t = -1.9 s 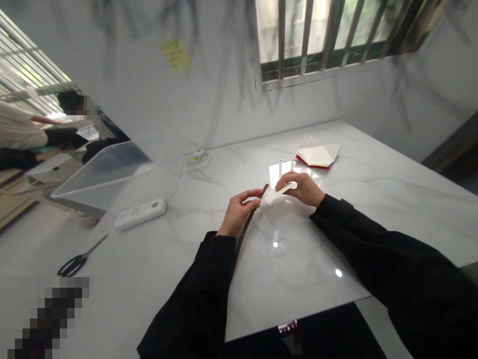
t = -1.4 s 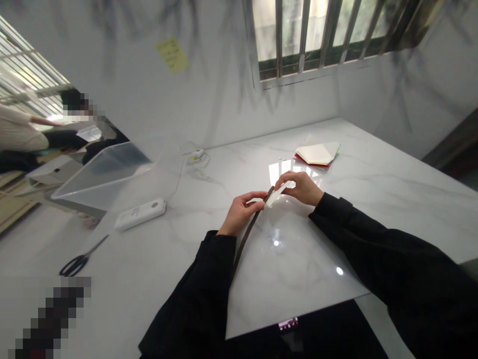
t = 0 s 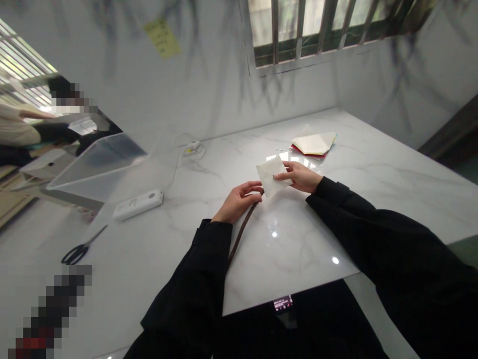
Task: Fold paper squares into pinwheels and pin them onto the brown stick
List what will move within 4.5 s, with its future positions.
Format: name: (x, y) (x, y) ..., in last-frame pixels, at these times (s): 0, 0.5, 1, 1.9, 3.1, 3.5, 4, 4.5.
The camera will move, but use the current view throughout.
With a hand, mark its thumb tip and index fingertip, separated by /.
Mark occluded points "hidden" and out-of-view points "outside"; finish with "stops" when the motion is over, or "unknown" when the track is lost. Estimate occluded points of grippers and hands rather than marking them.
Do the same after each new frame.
white paper square: (273, 177) (260, 164) (256, 162) (257, 162) (256, 161) (257, 163) (257, 163) (262, 166)
left hand: (263, 197)/(264, 185) (254, 187)/(253, 181) (252, 185)/(249, 178) (253, 185)/(249, 178) (253, 184)/(249, 178) (253, 185)/(249, 178) (254, 185)/(251, 179) (255, 187)/(252, 180)
right hand: (274, 179)/(270, 170) (275, 171)/(275, 160) (276, 184)/(276, 187) (270, 173)/(272, 172) (270, 178)/(276, 185) (270, 175)/(273, 178) (276, 176)/(277, 161) (285, 175)/(281, 180)

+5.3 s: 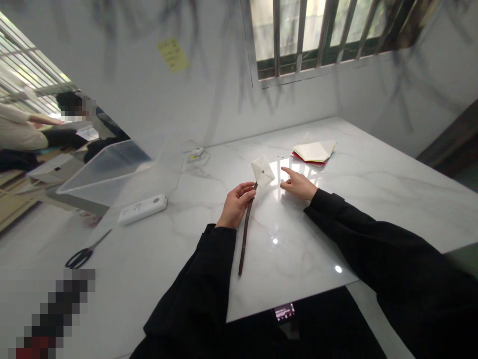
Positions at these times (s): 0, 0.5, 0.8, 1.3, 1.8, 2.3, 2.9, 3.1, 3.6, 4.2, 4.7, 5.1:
brown stick: (246, 228) (246, 229) (246, 228) (246, 229) (246, 228) (246, 229) (246, 229) (246, 229) (246, 228) (245, 229) (253, 223) (255, 230)
white paper square: (263, 172) (263, 172) (263, 171) (263, 171) (263, 171) (263, 173) (263, 171) (264, 172) (264, 172) (264, 171) (242, 160) (237, 168)
small metal pin: (263, 172) (263, 172) (263, 171) (264, 171) (264, 171) (264, 173) (264, 171) (264, 172) (265, 172) (264, 171) (242, 161) (237, 169)
left hand: (258, 192)/(254, 185) (258, 192)/(254, 186) (258, 192)/(255, 185) (259, 192)/(255, 186) (259, 192)/(255, 186) (259, 192)/(256, 186) (259, 192)/(255, 186) (259, 192)/(256, 186) (259, 193)/(256, 187) (258, 191)/(255, 185) (249, 184)/(245, 177) (237, 180)/(238, 180)
right hand: (284, 186)/(278, 177) (283, 186)/(277, 182) (281, 190)/(278, 196) (283, 188)/(281, 194) (283, 189)/(280, 195) (281, 192)/(275, 192) (282, 191)/(279, 197) (284, 186)/(280, 176) (284, 188)/(282, 191) (283, 188)/(281, 194) (255, 199)/(257, 207) (245, 209)/(247, 216)

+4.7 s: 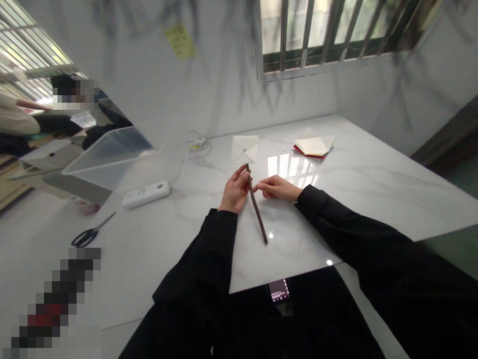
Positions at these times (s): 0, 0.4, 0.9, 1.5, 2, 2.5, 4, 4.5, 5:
brown stick: (255, 205) (257, 212) (265, 219) (267, 224) (266, 226) (262, 224) stops
white paper square: (245, 150) (240, 157) (237, 166) (240, 170) (243, 172) (251, 165) (250, 177) (248, 179) (236, 175)
small metal pin: (245, 151) (240, 158) (237, 166) (241, 170) (244, 172) (252, 165) hidden hidden (256, 180)
left hand: (251, 172)/(247, 166) (239, 169)/(240, 169) (236, 168)/(237, 163) (239, 167)/(244, 163) (242, 168)/(246, 165) (244, 172)/(240, 169) (255, 177)/(253, 174) (253, 178)/(251, 176) (238, 175)/(235, 174)
right hand: (256, 186)/(257, 195) (247, 195)/(248, 202) (255, 207)/(252, 213) (251, 176)/(251, 181) (252, 177)/(254, 178) (257, 171)/(261, 173) (254, 177)/(253, 177) (253, 179)/(253, 181) (258, 182)/(261, 183)

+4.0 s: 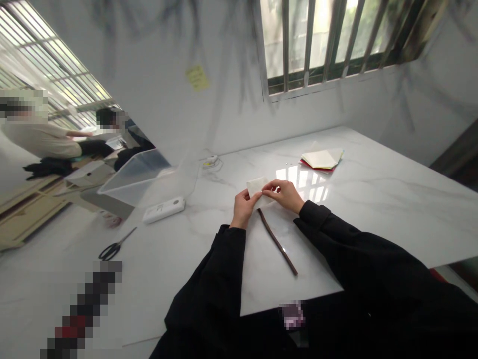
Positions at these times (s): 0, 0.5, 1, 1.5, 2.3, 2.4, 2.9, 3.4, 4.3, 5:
white paper square: (258, 191) (257, 194) (246, 190) (243, 188) (243, 189) (243, 189) (243, 188) (254, 189) (259, 181) (262, 186)
small metal pin: hidden hidden (265, 195) (266, 201) (268, 204) (268, 204) hidden hidden hidden hidden
left hand: (264, 192)/(261, 189) (262, 193)/(260, 191) (247, 190)/(244, 189) (244, 190)/(241, 189) (243, 189)/(242, 189) (244, 190)/(242, 189) (243, 190)/(242, 189) (251, 188)/(251, 187) (248, 186)/(246, 192) (255, 194)/(248, 187)
right hand: (262, 192)/(262, 192) (261, 194)/(262, 196) (266, 197)/(269, 198) (272, 204)/(269, 203) (274, 205)/(270, 204) (273, 205)/(270, 202) (284, 176)/(280, 176) (260, 199)/(268, 173) (277, 185)/(276, 169) (280, 191)/(267, 175)

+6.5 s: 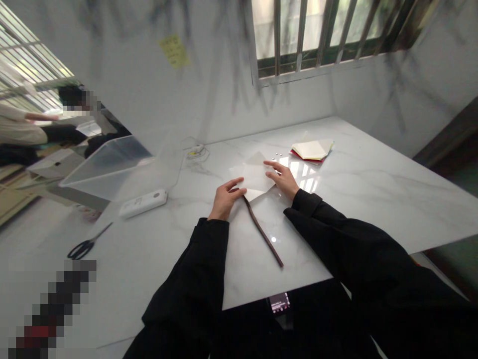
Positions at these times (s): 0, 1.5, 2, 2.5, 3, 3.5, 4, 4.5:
white paper square: (253, 177) (252, 175) (247, 178) (188, 195) (188, 204) (183, 205) stops
left hand: (248, 189)/(244, 179) (235, 182)/(227, 168) (234, 179)/(235, 176) (193, 213)/(204, 198) (207, 211)/(201, 201) (213, 196)/(204, 185) (243, 184)/(245, 186) (243, 184)/(244, 186)
right hand: (268, 174)/(263, 163) (266, 171)/(266, 163) (262, 173)/(262, 167) (262, 183)/(256, 178) (263, 183)/(257, 181) (263, 183)/(257, 181) (265, 177)/(261, 174) (299, 156)/(306, 147)

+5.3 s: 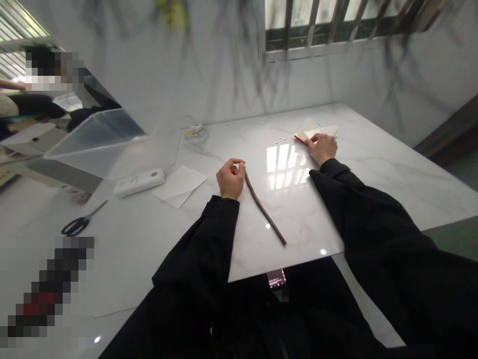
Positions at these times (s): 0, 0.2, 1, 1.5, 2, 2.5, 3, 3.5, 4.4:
white paper square: (315, 131) (316, 128) (246, 158) (253, 163) (257, 157) (253, 159) (256, 164) stops
left hand: (242, 163)/(244, 166) (243, 162)/(245, 165) (234, 157)/(234, 153) unknown
right hand: (307, 140)/(311, 142) (314, 134)/(315, 135) (255, 163)/(255, 151) (263, 159)/(266, 159) (267, 152)/(270, 153) (278, 140)/(268, 157) (259, 162)/(257, 164) (257, 163)/(257, 165) (256, 165)/(256, 167)

